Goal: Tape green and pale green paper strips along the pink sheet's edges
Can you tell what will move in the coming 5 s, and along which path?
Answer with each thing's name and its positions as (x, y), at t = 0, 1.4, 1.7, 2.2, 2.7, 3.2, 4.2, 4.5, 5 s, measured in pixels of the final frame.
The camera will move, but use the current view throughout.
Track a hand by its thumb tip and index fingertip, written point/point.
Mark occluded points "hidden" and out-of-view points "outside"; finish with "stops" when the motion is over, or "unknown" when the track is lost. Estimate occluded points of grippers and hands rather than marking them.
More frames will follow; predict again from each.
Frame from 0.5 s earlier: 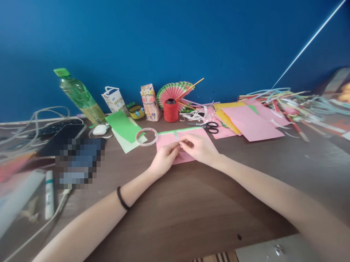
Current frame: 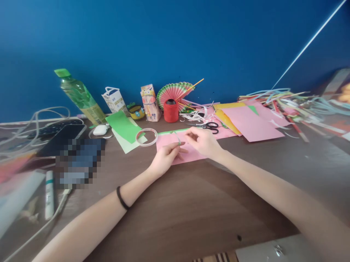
left hand: (181, 147)/(186, 144) (179, 145)/(185, 135) (179, 146)/(185, 136) (177, 144)/(180, 144) (167, 148)/(172, 148) (167, 146)/(170, 143) (175, 142)/(172, 144) (175, 143)/(173, 145) (178, 146)/(175, 147)
right hand: (186, 138)/(185, 139) (222, 116)/(221, 120) (207, 122)/(204, 120) (189, 144)/(185, 139) (188, 145)/(184, 147) (191, 143)/(187, 141) (181, 142)/(181, 141) (181, 143)/(184, 143) (183, 147)/(179, 147)

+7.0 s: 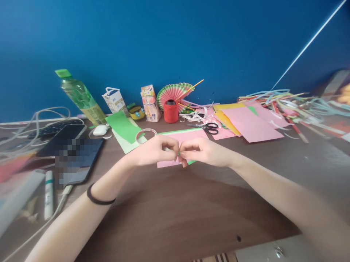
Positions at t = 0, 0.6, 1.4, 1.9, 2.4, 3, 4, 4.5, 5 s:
narrow green paper strip: (184, 158) (186, 149) (185, 151) (185, 150) (184, 150) (184, 149) (202, 115) (196, 135) (211, 122)
white tape backing strip: hidden hidden hidden hidden hidden hidden (159, 129) (180, 130) (207, 113)
left hand: (174, 157)/(174, 163) (174, 142)/(175, 146) (178, 146)/(179, 152) (178, 146)/(179, 151) (181, 146)/(177, 153) (178, 146)/(179, 153) (157, 131)/(158, 136) (169, 132)/(171, 138) (166, 133)/(168, 138)
right hand: (181, 156)/(181, 164) (184, 146)/(182, 153) (185, 149)/(183, 156) (186, 149)/(183, 156) (185, 151)/(183, 158) (185, 149)/(183, 156) (203, 119)/(199, 127) (195, 118)/(195, 125) (214, 113)/(211, 116)

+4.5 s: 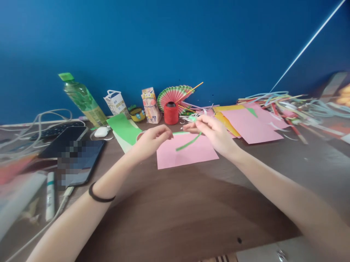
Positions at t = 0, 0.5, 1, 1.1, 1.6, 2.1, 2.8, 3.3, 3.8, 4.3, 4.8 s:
narrow green paper strip: (196, 137) (211, 124) (209, 108) (211, 107) (234, 97) (191, 141) (181, 148) (184, 157) (186, 162) stops
white tape backing strip: (180, 132) (207, 115) hidden hidden hidden hidden hidden hidden hidden hidden hidden
left hand: (170, 133)/(171, 140) (166, 134)/(169, 140) (174, 147)/(179, 145) (175, 155)/(183, 148) (174, 159)/(183, 150) (185, 147)/(187, 149) (162, 152)/(162, 154) (163, 161)/(165, 159) (165, 165)/(160, 166) stops
right hand: (195, 120)/(195, 127) (213, 115)/(211, 118) (209, 108)/(205, 109) (211, 106)/(207, 106) (232, 98)/(233, 96) (198, 120)/(198, 124) (202, 139)/(200, 145) (206, 156)/(203, 156) (206, 160)/(205, 159) stops

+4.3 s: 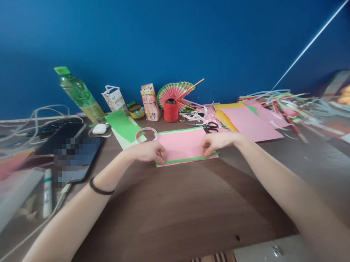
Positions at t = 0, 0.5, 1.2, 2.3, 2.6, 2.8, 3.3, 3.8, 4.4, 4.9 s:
left hand: (163, 164)/(161, 165) (164, 165)/(160, 164) (164, 164)/(161, 166) (164, 165)/(161, 166) (163, 165)/(161, 166) (163, 165)/(160, 166) (163, 165)/(160, 164) (160, 165)/(158, 162) (173, 162)/(170, 162) (172, 163)/(166, 163)

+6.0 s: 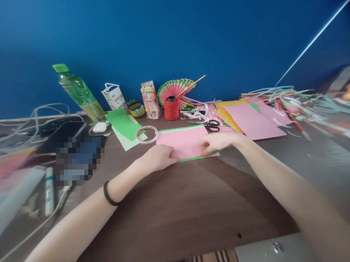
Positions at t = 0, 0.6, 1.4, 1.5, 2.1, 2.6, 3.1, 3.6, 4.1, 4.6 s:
narrow green paper strip: (188, 159) (188, 159) (188, 159) (189, 159) (198, 158) (200, 157) stops
left hand: (177, 160)/(170, 161) (179, 159)/(178, 158) (181, 158)/(190, 160) (181, 158)/(192, 159) (188, 164)/(194, 160) stops
right hand: (203, 158)/(208, 156) (203, 157)/(208, 155) (204, 157)/(208, 156) (204, 157)/(208, 156) (204, 157)/(210, 155) (203, 158)/(211, 153) (205, 159)/(214, 153) (207, 160)/(215, 154) (211, 159)/(219, 154) (216, 157)/(221, 151)

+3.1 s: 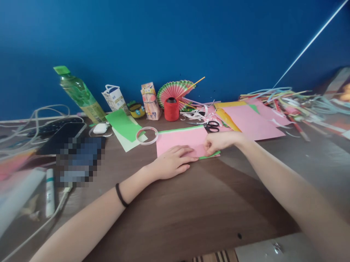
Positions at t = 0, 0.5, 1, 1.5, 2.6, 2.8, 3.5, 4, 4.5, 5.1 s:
narrow green paper strip: (201, 158) (201, 158) (201, 158) (201, 158) (201, 158) (200, 158) (181, 160) (173, 160) stops
pink sheet with green edging: (186, 143) (186, 143) (186, 143) (186, 143) (186, 143) (186, 143) (180, 145) (175, 144) stops
thin tape roll: (147, 135) (147, 135) (147, 135) (147, 135) (147, 135) (147, 135) (147, 133) (136, 132) (134, 133) hidden
bright green paper sheet: (124, 126) (124, 126) (124, 126) (124, 126) (124, 126) (124, 126) (120, 123) (111, 118) (111, 118) (105, 113)
pale green paper sheet: (127, 142) (127, 142) (127, 142) (127, 142) (127, 142) (127, 142) (127, 142) (127, 142) (127, 142) (129, 128)
left hand: (189, 167)/(198, 160) (189, 167)/(197, 160) (189, 167)/(197, 160) (189, 167)/(196, 160) (189, 166)/(197, 160) (188, 169)/(197, 160) (153, 139)/(152, 139) (139, 137)/(138, 139) (139, 144)/(136, 136) (139, 139)/(135, 137)
right hand: (205, 160)/(214, 154) (207, 161)/(215, 155) (211, 160)/(218, 155) (216, 157)/(221, 152) (211, 157)/(219, 150) (217, 155)/(222, 146) (186, 159)/(194, 149) (179, 161)/(181, 153) stops

